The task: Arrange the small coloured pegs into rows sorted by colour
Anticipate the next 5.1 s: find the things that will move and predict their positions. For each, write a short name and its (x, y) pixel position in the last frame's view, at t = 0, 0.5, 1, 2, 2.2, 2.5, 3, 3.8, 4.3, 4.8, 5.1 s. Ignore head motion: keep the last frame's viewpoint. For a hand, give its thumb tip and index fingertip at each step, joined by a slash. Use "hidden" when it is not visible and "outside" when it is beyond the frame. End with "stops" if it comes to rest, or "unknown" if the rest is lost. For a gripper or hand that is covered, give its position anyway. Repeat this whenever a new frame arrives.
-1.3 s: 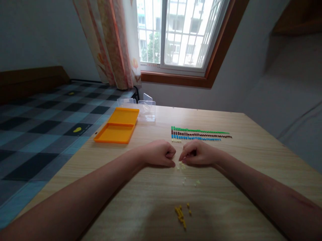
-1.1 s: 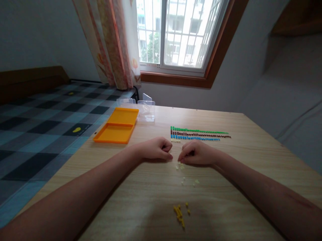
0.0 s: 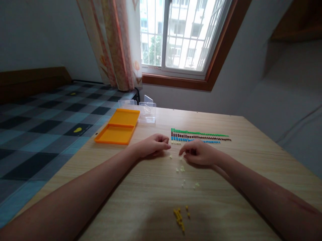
small cream peg: (171, 157) (171, 157) (171, 157) (171, 157) (171, 157) (171, 157) (187, 143) stops
small cream peg: (180, 157) (183, 147) (183, 143) hidden hidden hidden (183, 144) stops
left hand: (173, 149)/(160, 147) (173, 149)/(162, 148) (173, 149)/(162, 149) (173, 149)/(163, 148) (172, 147)/(162, 148) (172, 147)/(162, 148) (172, 148)/(162, 148) (173, 150)/(162, 149) (177, 169)/(175, 166) (176, 173)/(178, 171) (173, 171)/(175, 170)
right hand: (188, 158)/(181, 159) (187, 149)/(184, 152) (185, 144)/(183, 145) (178, 154)/(175, 154) (173, 157)/(173, 158) (172, 158)/(172, 158) (189, 145)/(187, 146) (187, 144)/(185, 145) (187, 161)/(184, 161) (185, 168)/(181, 168) (183, 165)/(180, 166)

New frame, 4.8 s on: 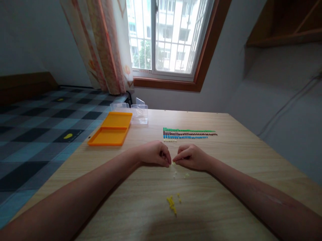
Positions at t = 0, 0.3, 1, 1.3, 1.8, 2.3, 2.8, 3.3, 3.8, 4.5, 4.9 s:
small cream peg: (174, 162) (173, 160) (173, 152) (179, 145) (181, 143) (178, 140) stops
small cream peg: (170, 165) (168, 165) hidden hidden hidden (169, 155) (170, 155) (171, 154) (171, 151) (181, 141) (179, 140)
left hand: (169, 167)/(171, 165) (166, 166)/(168, 164) (161, 164)/(165, 163) (162, 161)/(165, 161) (164, 157)/(167, 159) (166, 156)/(169, 158) (168, 155)/(170, 157) (169, 156)/(170, 157) (165, 152)/(168, 153) stops
right hand: (177, 162)/(173, 163) (175, 159)/(172, 161) (176, 154)/(172, 156) (180, 147)/(178, 150) (183, 144)/(181, 147) (180, 141)/(177, 143) (180, 141)/(177, 143) (180, 142)/(177, 144) (174, 152)/(172, 153) (183, 141)/(182, 143) (181, 141)/(180, 142)

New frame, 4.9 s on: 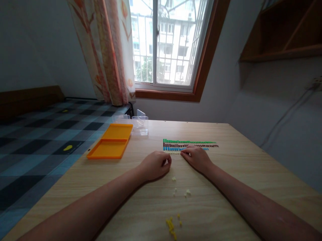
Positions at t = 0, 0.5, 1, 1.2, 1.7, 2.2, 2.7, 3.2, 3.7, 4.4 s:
small cream peg: (174, 179) (174, 179) (174, 178) (175, 178) (178, 169) (177, 167) (176, 168) (177, 169) (177, 169) (184, 154)
right hand: (182, 153)/(181, 155) (183, 154)/(181, 154) (178, 181)/(176, 181) (180, 179)/(176, 180) (183, 168)/(179, 168) (181, 169)/(177, 168) (183, 168)/(177, 169) (180, 170)/(181, 172) (180, 170)/(179, 172) (186, 153)/(184, 155)

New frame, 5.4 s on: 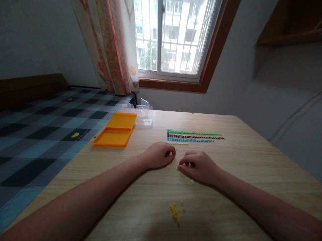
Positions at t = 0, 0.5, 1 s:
small cream peg: (177, 169) (177, 167) (192, 144)
right hand: (180, 168)/(181, 169) (180, 169)/(178, 171) (193, 144)/(192, 146)

